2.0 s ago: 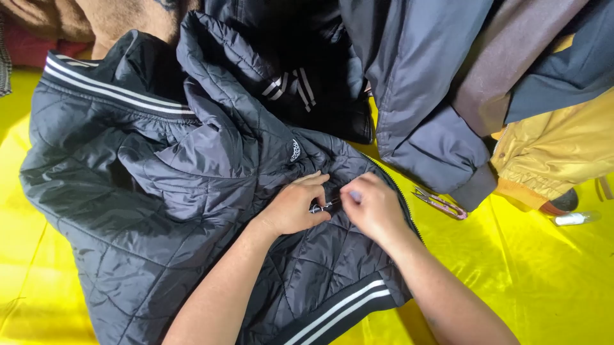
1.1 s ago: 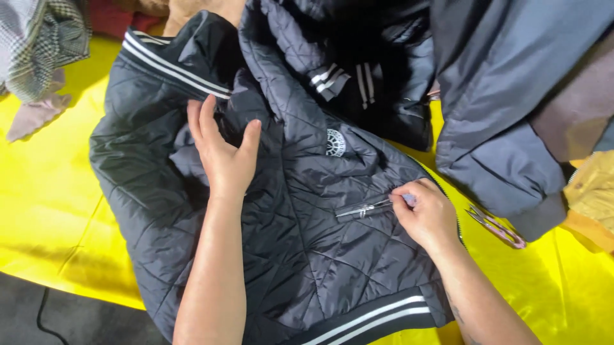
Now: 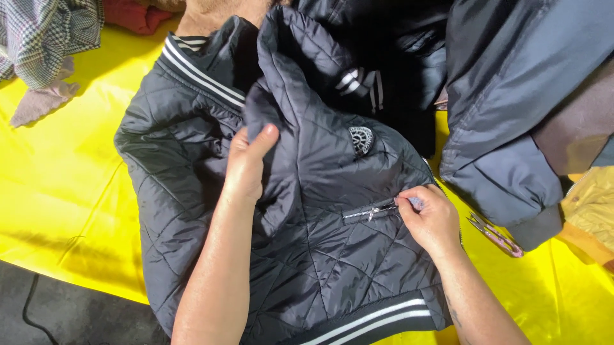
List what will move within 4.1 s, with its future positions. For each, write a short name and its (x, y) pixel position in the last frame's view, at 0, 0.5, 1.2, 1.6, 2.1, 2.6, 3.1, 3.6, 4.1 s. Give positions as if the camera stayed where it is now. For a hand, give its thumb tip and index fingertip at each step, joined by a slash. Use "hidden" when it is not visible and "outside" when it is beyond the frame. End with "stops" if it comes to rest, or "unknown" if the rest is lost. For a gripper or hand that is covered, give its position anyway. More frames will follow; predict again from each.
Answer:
small lavender cloth: (415, 203) (421, 199) (400, 209) (419, 203) (404, 211) (405, 212) (403, 215) (400, 215) (395, 215)
left hand: (272, 128)/(269, 132) (379, 201)/(379, 199) (374, 223)/(373, 195) (375, 224)/(374, 196) (372, 225)/(373, 196) stops
right hand: (397, 204)/(401, 198) (407, 199)/(412, 189) (388, 206)/(390, 205) (409, 202)/(411, 201) (396, 210)/(399, 211) (398, 212)/(399, 212) (397, 219)/(398, 216) (394, 218)/(397, 216) (389, 219)/(392, 217)

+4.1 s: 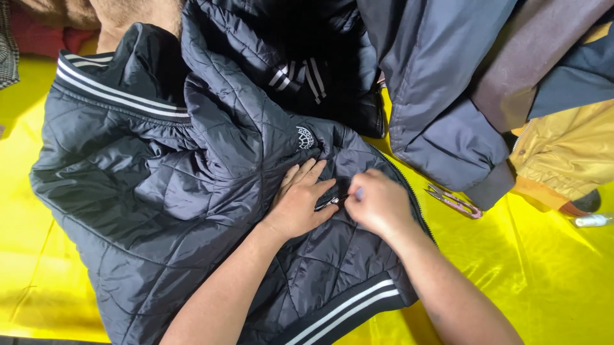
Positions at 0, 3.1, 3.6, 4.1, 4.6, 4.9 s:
small lavender cloth: (358, 194) (374, 178) (374, 176) (373, 173) (366, 183) (361, 190)
right hand: (353, 198)/(356, 196) (362, 181)/(366, 179) (362, 179)/(365, 177) (362, 177)/(364, 174) (365, 183)/(368, 177) (350, 190)/(351, 186)

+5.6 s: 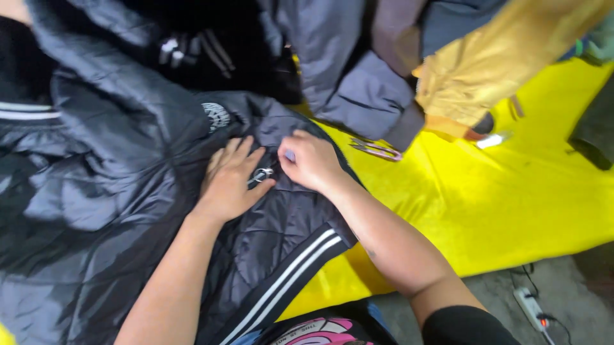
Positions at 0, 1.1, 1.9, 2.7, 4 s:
black quilted jacket with white-striped trim: (144, 168) (146, 176) (146, 179) (143, 181) (149, 172)
left hand: (271, 184)/(262, 149) (252, 176)/(260, 173) (248, 179)/(253, 177) stops

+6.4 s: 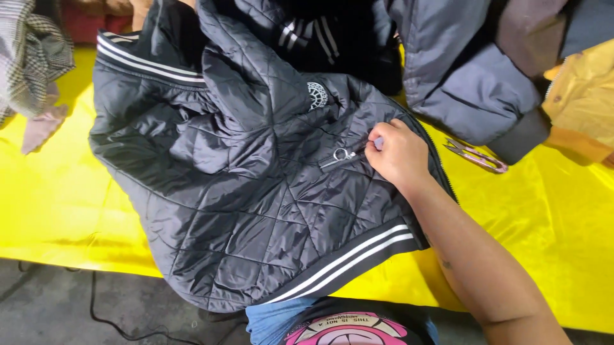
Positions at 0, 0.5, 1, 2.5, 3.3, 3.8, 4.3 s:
black quilted jacket with white-striped trim: (251, 142) (251, 142) (251, 142) (251, 142) (251, 142) (258, 135) (261, 133)
small lavender cloth: (378, 144) (379, 143) (384, 140) (377, 144) (370, 145) (385, 135) (425, 132)
right hand: (371, 144)/(375, 141) (371, 144)/(375, 141) (373, 142)/(378, 139) (365, 142)/(368, 140) (359, 150)/(357, 143) (374, 137)/(375, 134) (419, 139)/(420, 130)

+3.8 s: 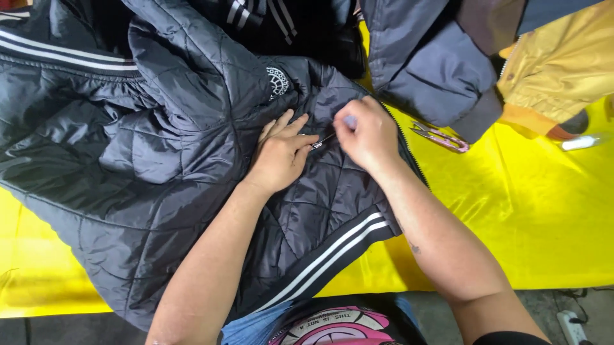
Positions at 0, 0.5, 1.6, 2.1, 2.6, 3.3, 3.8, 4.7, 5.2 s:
small lavender cloth: (350, 123) (390, 118) hidden hidden hidden (330, 136) (334, 141) (346, 131) (347, 135)
left hand: (309, 148)/(317, 137) (309, 151)/(313, 145) (308, 156)/(311, 148) stops
right hand: (338, 124)/(340, 122) (385, 125)/(385, 115) (565, 131)/(564, 125) (563, 126)/(567, 122) (589, 117)/(604, 110) (321, 144)/(320, 137) (323, 145)/(322, 136) (336, 132)/(339, 130) (336, 137)/(339, 135)

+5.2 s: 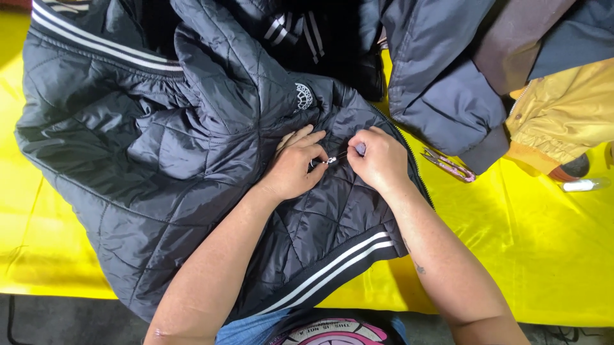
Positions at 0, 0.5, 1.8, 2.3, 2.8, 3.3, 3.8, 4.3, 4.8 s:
small lavender cloth: (360, 149) (359, 150) (318, 182) (320, 179) (323, 178) (333, 170) (330, 172) stops
left hand: (323, 166)/(323, 161) (323, 168)/(323, 162) (310, 154)/(312, 154) stops
right hand: (349, 150)/(352, 148) (348, 149)/(351, 149) (312, 181)/(313, 177) (311, 175)/(315, 173) (315, 176)/(318, 175) (323, 170)/(325, 168) stops

